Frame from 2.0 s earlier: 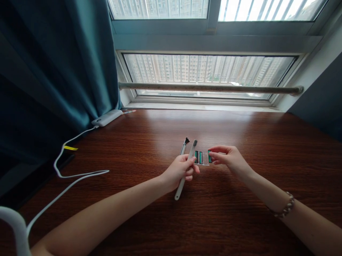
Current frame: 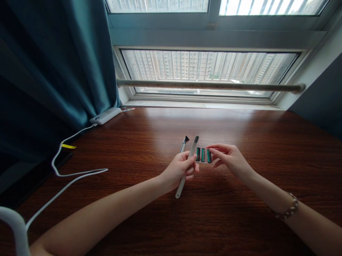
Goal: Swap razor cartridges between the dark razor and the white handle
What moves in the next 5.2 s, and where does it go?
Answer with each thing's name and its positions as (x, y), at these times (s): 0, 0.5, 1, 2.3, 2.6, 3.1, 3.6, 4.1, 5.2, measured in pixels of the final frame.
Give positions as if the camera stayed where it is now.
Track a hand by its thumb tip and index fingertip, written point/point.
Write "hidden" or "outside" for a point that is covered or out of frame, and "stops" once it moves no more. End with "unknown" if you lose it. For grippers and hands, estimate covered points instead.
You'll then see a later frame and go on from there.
clear tray of razor cartridges: (204, 155) (203, 152) (204, 152) (205, 153) (204, 152) (204, 156) (205, 156) (205, 157) (219, 147)
black and green razor cartridge: (209, 156) (208, 150) (213, 141) (216, 144) (216, 145) (209, 153) (210, 154) (211, 155) (217, 144)
left hand: (198, 154)/(199, 159) (197, 155)/(198, 159) (196, 153)/(197, 160) (198, 158)/(197, 161) (199, 159)/(195, 162) (202, 161)/(200, 163) (201, 161)/(200, 164) (202, 160)/(201, 163) (198, 156)/(199, 162)
right hand: (211, 150)/(207, 149) (209, 158)/(212, 152) (219, 149)/(216, 143) (223, 148)/(224, 150) (221, 151)/(222, 153) (213, 158)/(215, 162) (213, 155)/(214, 152) (211, 158)/(211, 153) (213, 150)/(224, 146)

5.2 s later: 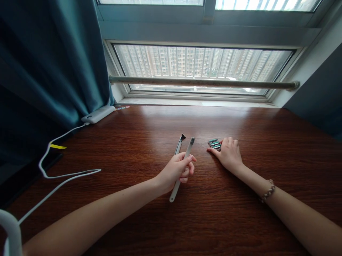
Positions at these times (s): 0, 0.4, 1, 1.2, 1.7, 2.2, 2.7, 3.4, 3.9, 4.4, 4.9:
white toothbrush with dark bristles: (182, 170) (183, 170) (184, 173) (185, 173) (184, 170) (187, 167) (208, 150) (214, 150) (216, 151) (213, 149) (212, 148)
black and green razor cartridge: (213, 142) (214, 141) (214, 141) (215, 141) (203, 147) (196, 154) (192, 149) (188, 152) stops
left hand: (194, 155)/(195, 160) (193, 155)/(196, 161) (195, 157)/(197, 164) (196, 158)/(197, 165) (193, 152)/(199, 157) (194, 154)/(200, 154) (196, 157)/(196, 144) (193, 161)/(192, 146) (193, 162)/(191, 147) (194, 164)/(193, 148) (195, 162)/(194, 148)
right hand: (209, 148)/(220, 144) (218, 140)/(216, 139) (218, 139)/(216, 141) (218, 139)/(217, 142) (210, 147)/(209, 149) (195, 167)/(199, 166) (204, 161)/(204, 161) (217, 153)/(217, 153) (218, 153)/(219, 154) (216, 152)/(219, 152) (215, 150)/(219, 151)

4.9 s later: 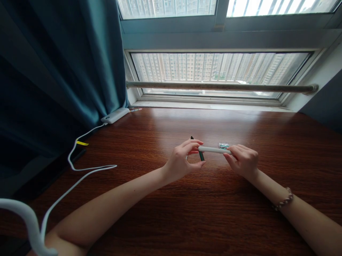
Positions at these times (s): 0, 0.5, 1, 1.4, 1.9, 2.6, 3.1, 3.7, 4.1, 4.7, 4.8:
black and green razor cartridge: (201, 154) (199, 147) (199, 147) (200, 148) stops
left hand: (205, 163)/(204, 150) (203, 156)/(201, 140) (202, 156)/(200, 141) (204, 158)/(201, 143) (203, 155)/(198, 144) (203, 156)/(198, 144) (203, 159)/(197, 145) (205, 160)/(200, 144) (204, 157)/(201, 142) (203, 153)/(203, 148) (202, 153)/(203, 147)

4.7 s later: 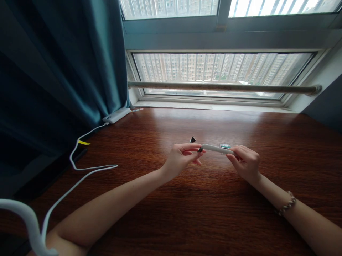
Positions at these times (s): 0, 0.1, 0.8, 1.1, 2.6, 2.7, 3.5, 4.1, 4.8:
white toothbrush with dark bristles: (225, 151) (223, 152) (222, 151) (222, 151) (222, 153) (221, 153) (222, 149) (224, 150) (224, 159)
black and green razor cartridge: (200, 149) (199, 150) (199, 149) (200, 151) (198, 147) (197, 148) (198, 151) (201, 151) (205, 156)
left hand: (204, 155)/(204, 149) (203, 154)/(204, 148) (204, 159)/(202, 141) (204, 159)/(199, 137) (203, 155)/(203, 146) (203, 155)/(204, 147) (202, 158)/(198, 135) (205, 158)/(204, 148) (209, 165)/(206, 148)
right hand: (226, 155)/(228, 156) (225, 155)/(228, 156) (225, 155)/(228, 156) (224, 155)/(228, 156) (224, 156)/(228, 156) (224, 157)/(228, 157) (223, 154)/(228, 157) (223, 149)/(221, 151) (222, 158)/(217, 153)

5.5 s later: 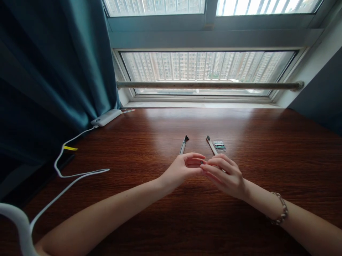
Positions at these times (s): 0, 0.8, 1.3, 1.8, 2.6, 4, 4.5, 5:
black and silver razor handle: (183, 147) (183, 147) (183, 147) (184, 148) (201, 163) (196, 165) stops
black and green razor cartridge: (204, 164) (200, 163) (200, 165) (204, 156) (210, 147) (211, 151) stops
left hand: (206, 170)/(206, 160) (199, 157)/(206, 166) (202, 159)/(204, 170) (185, 152)/(178, 152) (207, 168)/(205, 172) (201, 160)/(201, 171) (199, 157)/(199, 176) (201, 159)/(198, 176)
right hand: (208, 174)/(201, 168) (204, 171)/(200, 157) (202, 172)/(199, 159) (203, 164)/(205, 152) (212, 154)/(211, 144) (216, 160)/(208, 146) (214, 163)/(207, 149) (215, 159)/(205, 149)

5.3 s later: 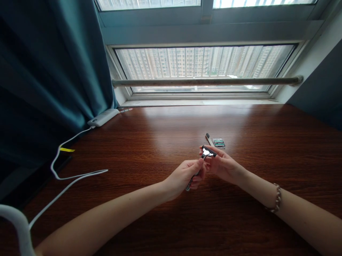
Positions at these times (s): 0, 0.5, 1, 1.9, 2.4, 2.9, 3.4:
black and silver razor handle: (197, 169) (193, 163) (195, 164) (196, 162) (192, 158) (194, 157) (184, 155)
black and green razor cartridge: (209, 151) (202, 145) (205, 147) (205, 147) (201, 143) (204, 146) (191, 137)
left hand: (203, 159)/(202, 176) (198, 153)/(199, 171) (200, 156)/(201, 172) (199, 155)/(199, 171) (193, 151)/(195, 167) (196, 153)/(196, 168) (183, 141)/(188, 155)
right hand: (215, 157)/(203, 147) (208, 150)/(197, 141) (210, 153)/(199, 143) (207, 155)/(198, 144) (212, 148)/(199, 140) (206, 155)/(199, 142) (221, 146)/(217, 127)

